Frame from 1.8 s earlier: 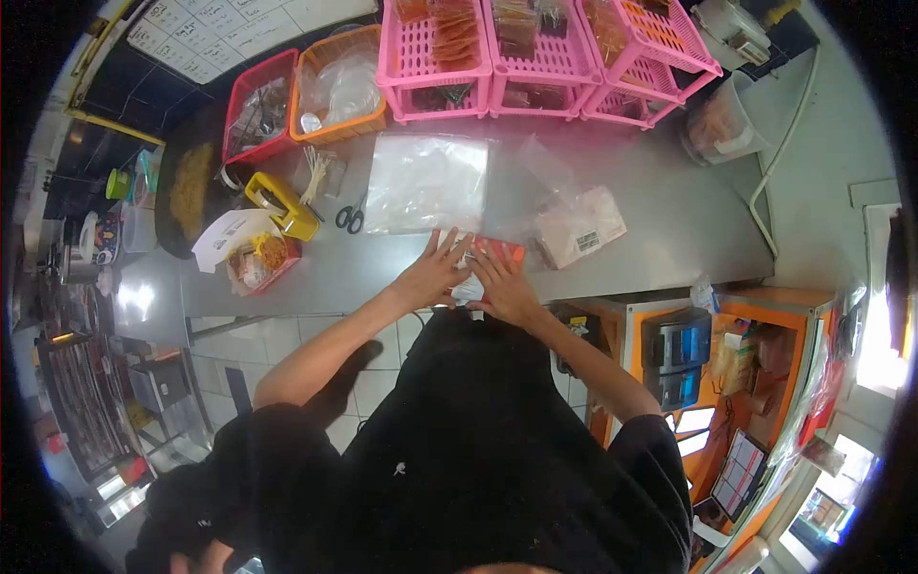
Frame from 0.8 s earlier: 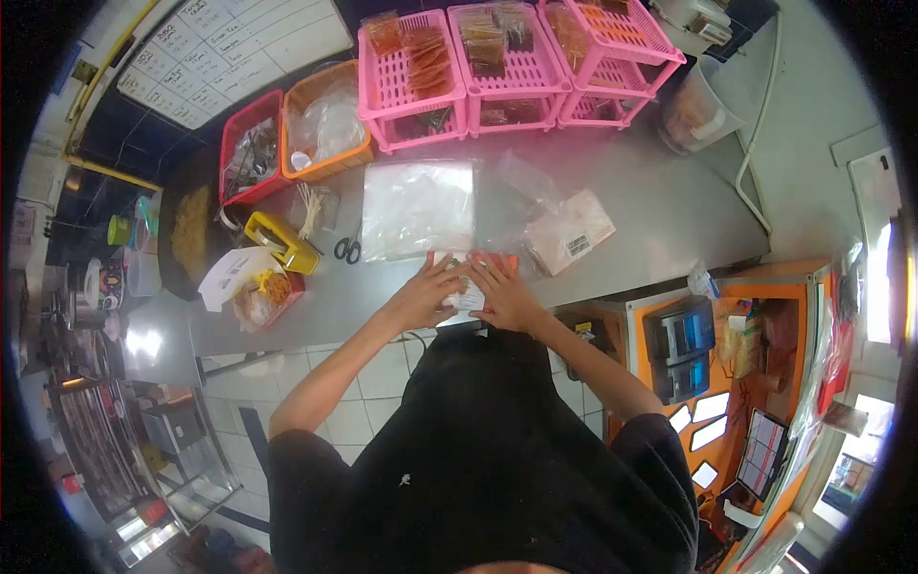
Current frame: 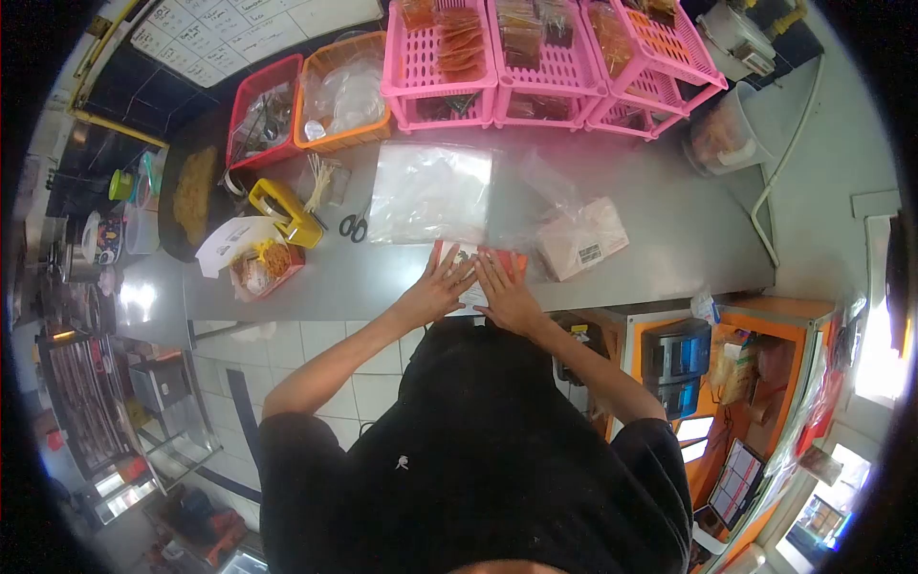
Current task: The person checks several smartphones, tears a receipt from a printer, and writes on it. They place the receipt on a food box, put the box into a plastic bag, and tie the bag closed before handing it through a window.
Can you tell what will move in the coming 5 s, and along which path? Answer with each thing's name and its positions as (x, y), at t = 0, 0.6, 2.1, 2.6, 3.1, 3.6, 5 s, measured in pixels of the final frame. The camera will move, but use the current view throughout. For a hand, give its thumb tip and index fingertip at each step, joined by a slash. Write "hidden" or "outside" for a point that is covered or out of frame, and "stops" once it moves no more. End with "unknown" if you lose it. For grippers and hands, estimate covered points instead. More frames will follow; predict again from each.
red and white food box: (479, 270) (476, 270) (464, 272) (479, 270) (477, 269) (458, 288) (455, 291)
white paper receipt: (473, 287) (473, 287) (465, 282) (466, 283) (465, 289) (460, 302) (461, 303)
left hand: (460, 305)/(479, 269) (463, 305)/(475, 266) (309, 246)/(307, 253) (463, 245)/(457, 239) (465, 244)/(465, 237) (399, 252)/(396, 241) (331, 238)/(331, 234)

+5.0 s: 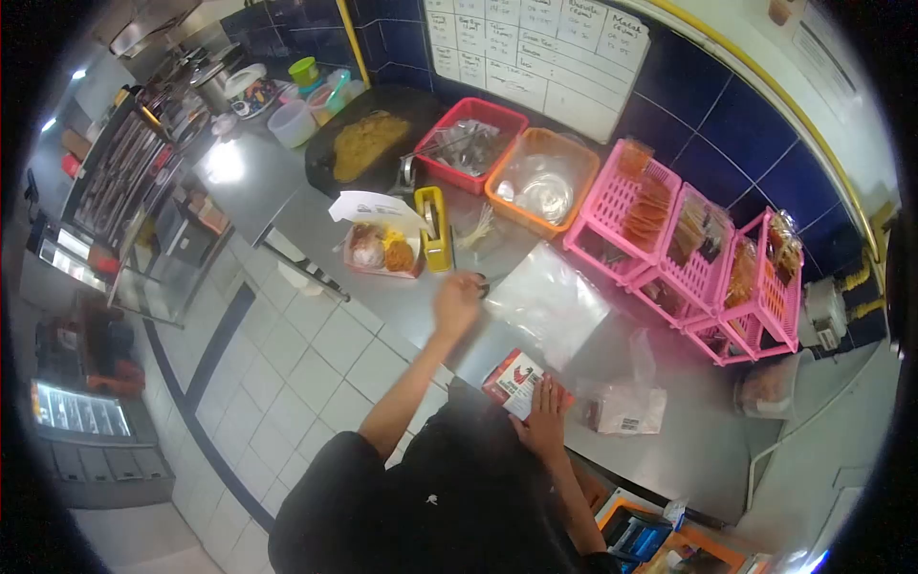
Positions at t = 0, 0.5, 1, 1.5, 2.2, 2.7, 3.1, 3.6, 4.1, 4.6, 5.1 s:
red and white food box: (525, 389) (526, 387) (528, 390) (536, 368) (537, 368) (536, 370) (532, 368) (531, 369) (528, 366) stops
white paper receipt: (522, 400) (522, 397) (523, 399) (530, 376) (528, 379) (530, 378) (526, 377) (518, 383) (521, 378) hidden hidden
left hand: (473, 283)/(475, 280) (437, 237)/(437, 241) (434, 255)/(435, 260) (511, 378)/(511, 381) (518, 384)/(514, 394) (516, 387)/(513, 390) (506, 388)/(495, 390) (509, 382)/(506, 377) (506, 374)/(505, 367) (428, 238)/(424, 248) (432, 238)/(425, 243)
right hand: (512, 414)/(542, 379) (513, 412)/(543, 378) (515, 412)/(544, 377) (520, 392)/(551, 359) (523, 393)/(554, 360) (522, 398)/(551, 359) (518, 388)/(550, 354) (511, 400)/(534, 368) (518, 396)/(529, 372) (514, 393)/(527, 367) (512, 403)/(530, 362)

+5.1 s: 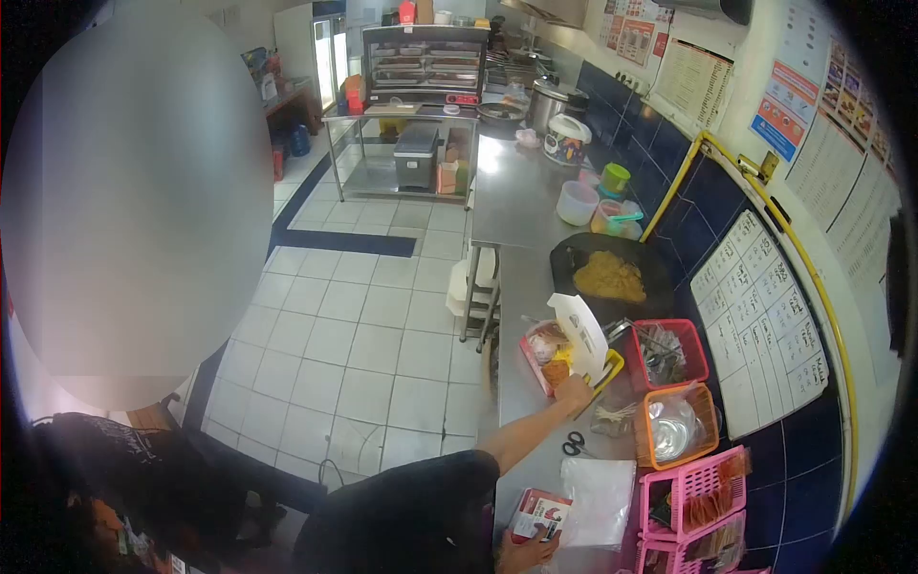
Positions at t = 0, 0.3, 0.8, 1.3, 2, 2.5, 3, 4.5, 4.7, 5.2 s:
left hand: (589, 388)/(580, 384) (582, 399)/(576, 400) (598, 452)/(595, 449) (611, 479)/(607, 476) (508, 532)/(504, 535) (530, 540)/(519, 543) (515, 534)/(511, 536) (506, 532)/(503, 532) (512, 536)/(501, 533) (505, 534)/(502, 522)
right hand: (505, 530)/(551, 521) (509, 530)/(538, 526) (506, 531)/(539, 524) (512, 522)/(549, 519) (509, 539)/(543, 527) (511, 539)/(546, 527) (514, 538)/(547, 528) (516, 537)/(521, 541) (520, 538)/(542, 539) (524, 542)/(567, 546)

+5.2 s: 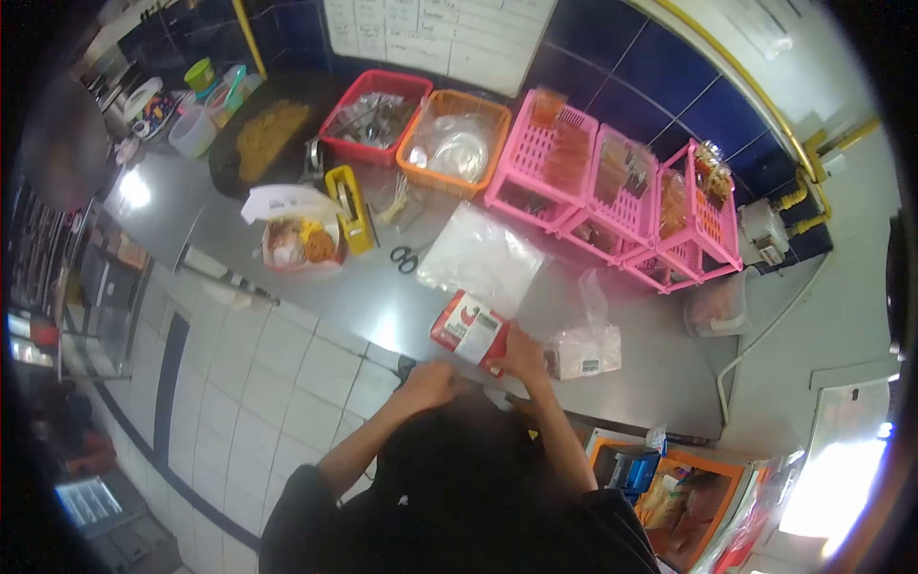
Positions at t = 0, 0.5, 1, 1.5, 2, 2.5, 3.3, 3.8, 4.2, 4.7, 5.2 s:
red and white food box: (475, 331) (437, 339) stops
white paper receipt: (479, 336) (439, 334) (441, 329) (443, 322) stops
clear plastic bag: (480, 258) (480, 258) (479, 259) (479, 270) (496, 263) (498, 261) (497, 376) (507, 474) (511, 484) (495, 456) (500, 446)
left hand: (468, 383)/(454, 380) (432, 371)/(457, 332) (450, 325)/(454, 316) (470, 290)/(468, 283) (487, 262)/(486, 263) (498, 256)/(493, 255) (480, 362)/(483, 357) (479, 447)/(481, 453) (504, 464)/(502, 457) (518, 480)/(509, 480) (485, 468)/(475, 464)
right hand: (490, 358)/(515, 315) (477, 274)/(481, 265) (480, 286)/(481, 284) (518, 338)/(517, 343) (503, 307)/(489, 308) (508, 281)/(503, 277) (560, 412)/(557, 404) (559, 506)/(553, 494) (566, 524)/(556, 513) (513, 487)/(518, 481) (501, 459)/(507, 446)

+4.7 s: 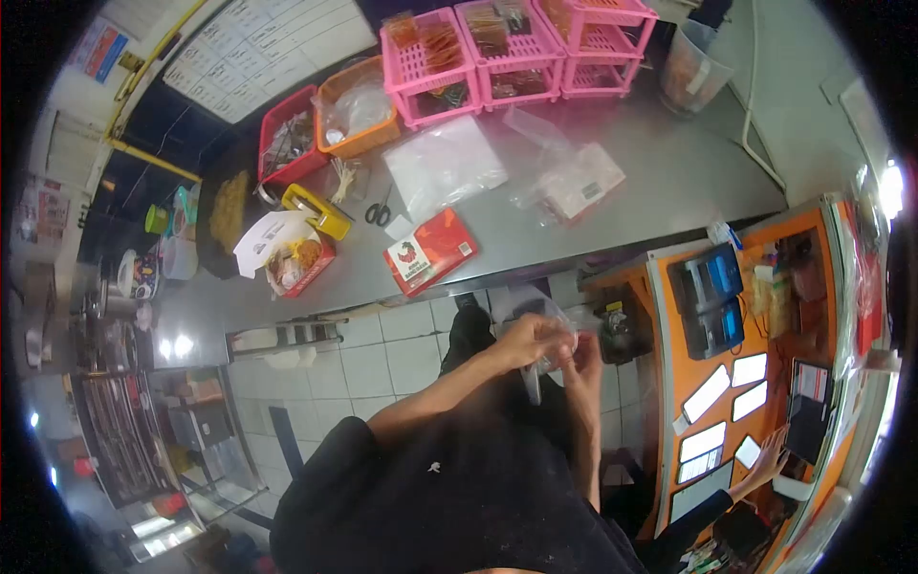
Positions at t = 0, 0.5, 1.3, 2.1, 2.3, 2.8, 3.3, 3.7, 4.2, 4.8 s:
red and white food box: (432, 251) (432, 251) (432, 251) (433, 247) (432, 247) (433, 252) (431, 248) (451, 290) (502, 245) (435, 260)
white paper receipt: (399, 228) (399, 228) (399, 228) (424, 247) (427, 250) (443, 259) (456, 256) hidden hidden hidden
clear plastic bag: (542, 324) (550, 315) (626, 310) (588, 331) (573, 337) (567, 333) (609, 336) (602, 281) (512, 256) (415, 260)
left hand: (570, 332)/(565, 340) (536, 341)/(521, 341) (511, 323)/(508, 319) (418, 272)/(424, 260) (423, 281)/(433, 256) (447, 273)/(435, 226) (444, 264)/(451, 213) (473, 303)/(483, 242) (501, 234)/(489, 210) (457, 270)/(442, 234)
right hand: (563, 340)/(571, 334) (550, 324)/(554, 311) (617, 310)/(623, 287) (584, 351)/(601, 340) (585, 343)/(604, 332) (585, 343)/(601, 334) (590, 310)/(607, 300) (531, 243)/(541, 229) (522, 348)/(526, 336) (396, 267)/(406, 244)

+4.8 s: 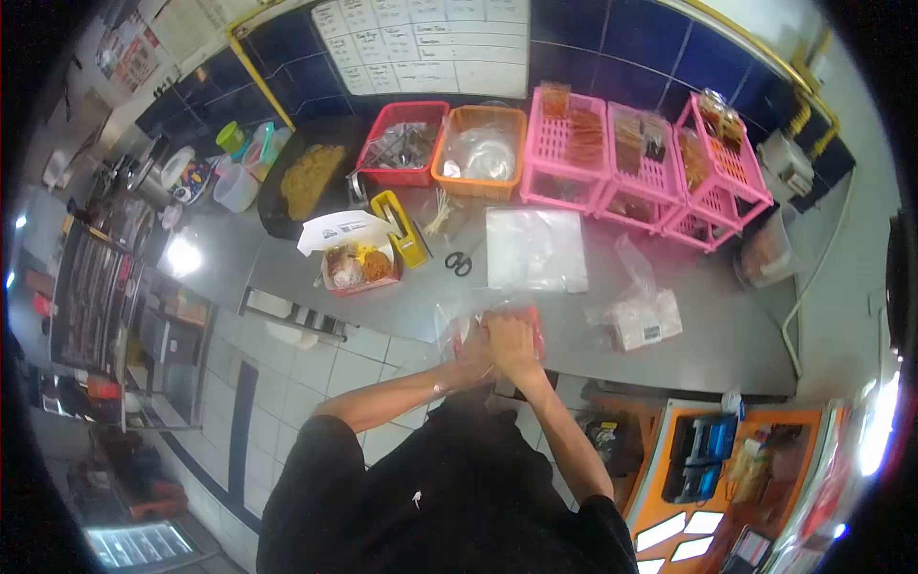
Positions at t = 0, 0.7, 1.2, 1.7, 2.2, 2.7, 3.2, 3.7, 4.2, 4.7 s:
red and white food box: (498, 336) (491, 256) (524, 221) (521, 255) (526, 265) (518, 268) (505, 309) (498, 327) (501, 323) (545, 357)
white paper receipt: hidden (488, 241) (529, 204) (523, 245) (527, 260) (515, 263) (506, 302) (500, 331) hidden hidden
clear plastic bag: (488, 333) (504, 286) (512, 260) (514, 302) (516, 295) (513, 289) (494, 313) (487, 301) (497, 325) (549, 386)
left hand: (519, 358)/(522, 321) (487, 315)/(511, 299) (455, 119)/(453, 116) (560, 349)/(567, 344) (451, 334)/(427, 304) (465, 334)/(505, 270) (490, 331)/(490, 307) (473, 317)/(466, 299) (519, 347)/(501, 312) (566, 363)/(567, 351)
right hand: (469, 332)/(485, 314) (612, 302)/(598, 309) (585, 276)/(576, 286) (574, 316)/(566, 325) (591, 300)/(581, 315) (481, 304)/(493, 283) (497, 326)/(505, 288) (498, 305)/(500, 296) (493, 307)/(500, 306) (527, 282)/(518, 281)

